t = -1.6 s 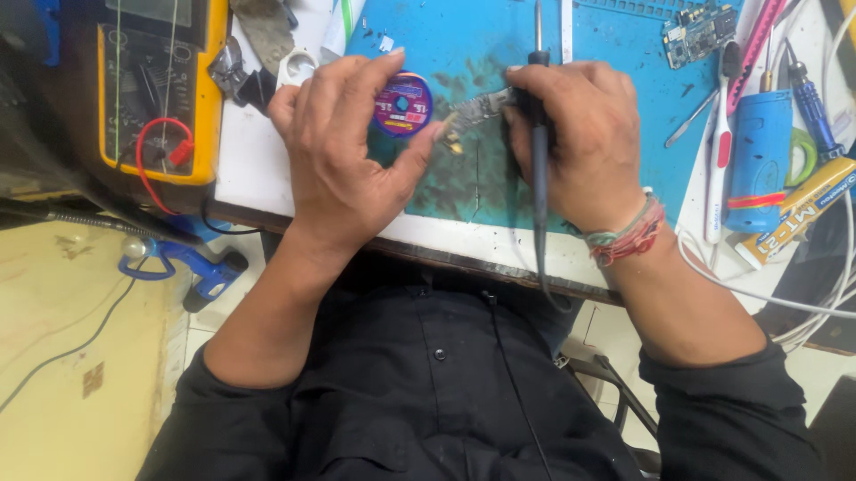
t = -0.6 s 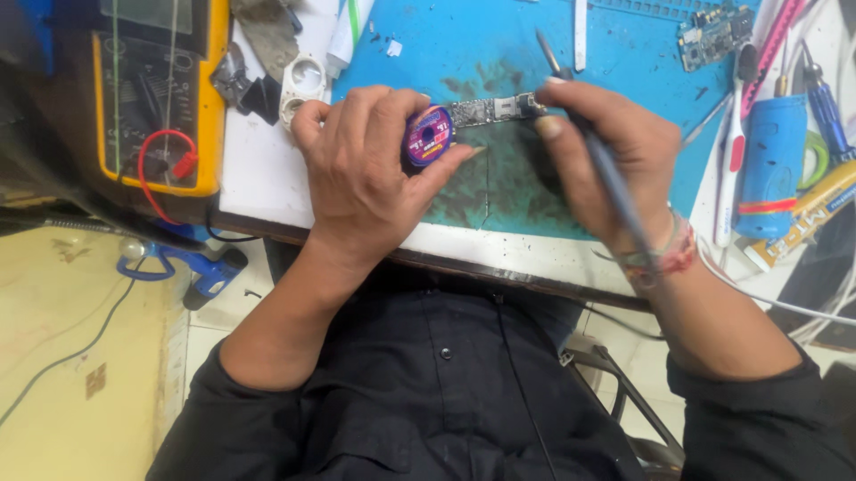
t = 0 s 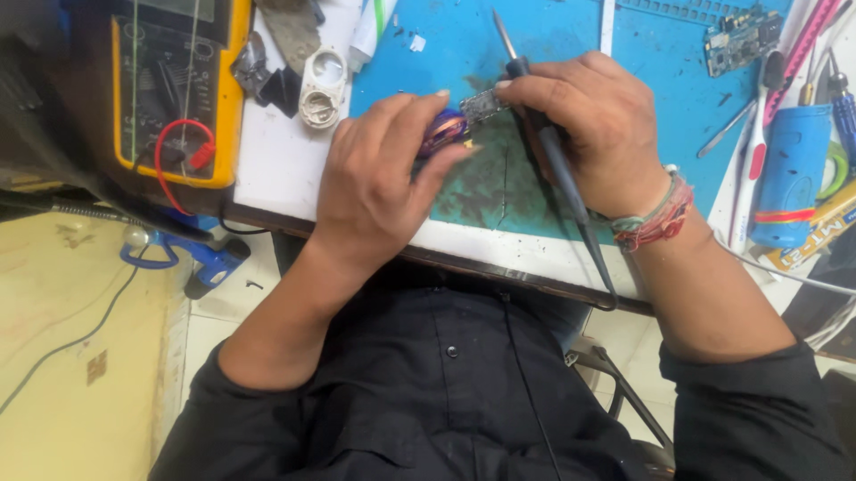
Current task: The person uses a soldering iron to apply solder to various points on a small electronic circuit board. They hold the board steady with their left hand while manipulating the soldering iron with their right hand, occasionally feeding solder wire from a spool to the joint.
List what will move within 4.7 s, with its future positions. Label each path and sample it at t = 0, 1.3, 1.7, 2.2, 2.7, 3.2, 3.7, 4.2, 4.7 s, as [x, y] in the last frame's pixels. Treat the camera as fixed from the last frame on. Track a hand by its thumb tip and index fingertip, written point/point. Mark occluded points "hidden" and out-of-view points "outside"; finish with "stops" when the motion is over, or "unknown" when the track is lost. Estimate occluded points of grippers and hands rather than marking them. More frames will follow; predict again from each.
grey soldering iron: [552, 150] [573, 197] [568, 196] stops
purple-blue spool of copper solder wick: [443, 132] [425, 132] [426, 134] [413, 135] [420, 145] stops
left hand: [460, 152]/[436, 104] [440, 127]/[433, 102] [442, 128]/[433, 104] [431, 157]/[428, 127] [455, 166]/[433, 105] [458, 163]/[437, 109] [458, 164]/[433, 121] [453, 172]/[435, 121] [448, 175]/[438, 124]
right hand: [528, 115]/[508, 91] [520, 166]/[542, 151] [517, 166]/[537, 151] stops

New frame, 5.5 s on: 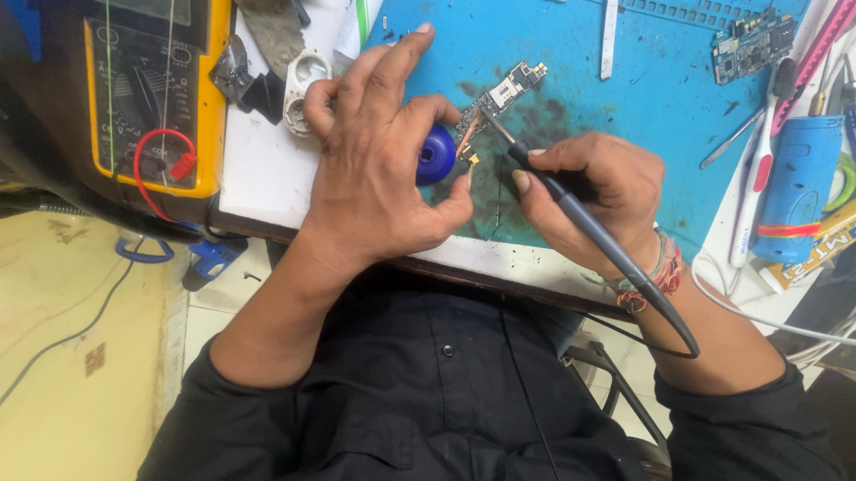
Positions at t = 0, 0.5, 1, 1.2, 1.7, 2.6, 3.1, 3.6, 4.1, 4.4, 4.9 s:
left hand: [460, 180]/[443, 128] [459, 181]/[443, 128] [459, 180]/[442, 130] [457, 180]/[444, 130] [458, 177]/[434, 113] [459, 178]/[438, 130] [461, 175]/[436, 135] [458, 175]/[438, 133] [459, 176]/[439, 133] [457, 177]/[438, 135] [465, 180]/[441, 120]

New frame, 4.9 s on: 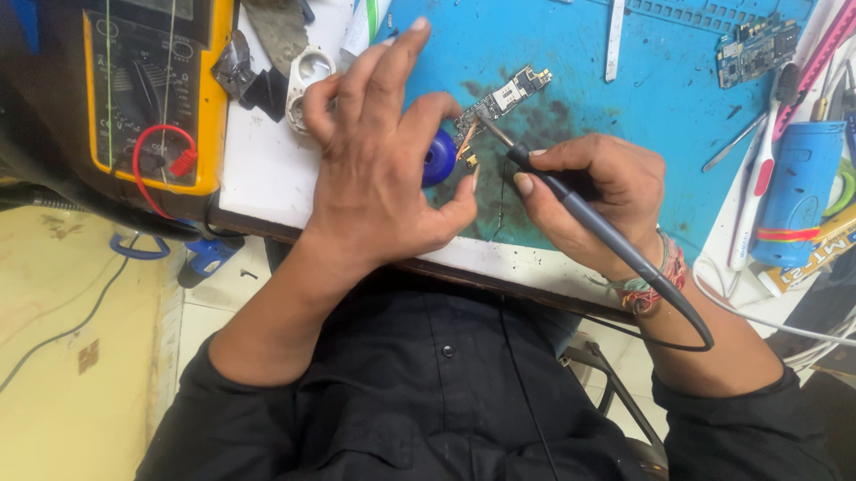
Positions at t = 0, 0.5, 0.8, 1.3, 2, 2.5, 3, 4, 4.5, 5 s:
purple-blue spool of copper solder wick: [432, 156] [431, 155] [419, 142] [420, 143] [426, 144] stops
left hand: [466, 178]/[444, 118] [450, 185]/[432, 123] [442, 166]/[417, 116] [438, 166]/[420, 118] [444, 169]/[430, 122] stops

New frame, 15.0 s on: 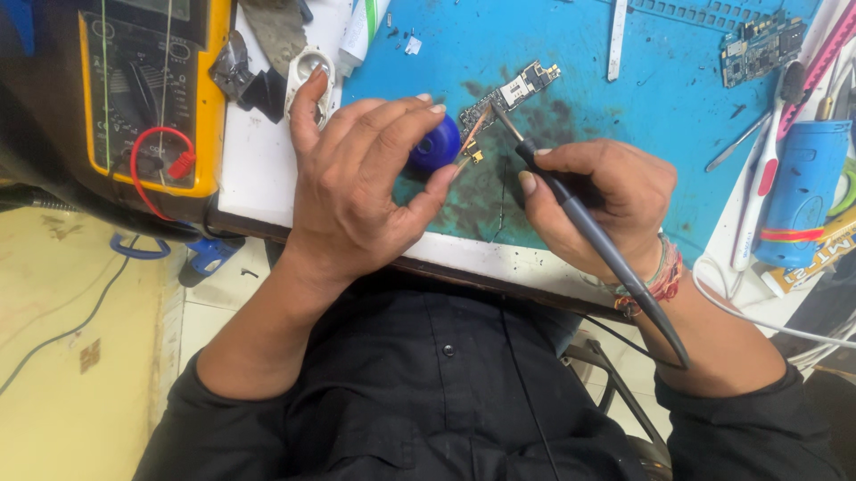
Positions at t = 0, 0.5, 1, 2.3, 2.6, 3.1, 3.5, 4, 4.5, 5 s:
right hand: [530, 173]/[548, 157] [529, 180]/[549, 165] [529, 186]/[551, 173] [523, 188]/[543, 173] [522, 187]/[541, 171] [524, 186]/[542, 171] [526, 180]/[545, 167] [527, 186]/[547, 172] [529, 191]/[549, 179] [529, 184]/[551, 171]

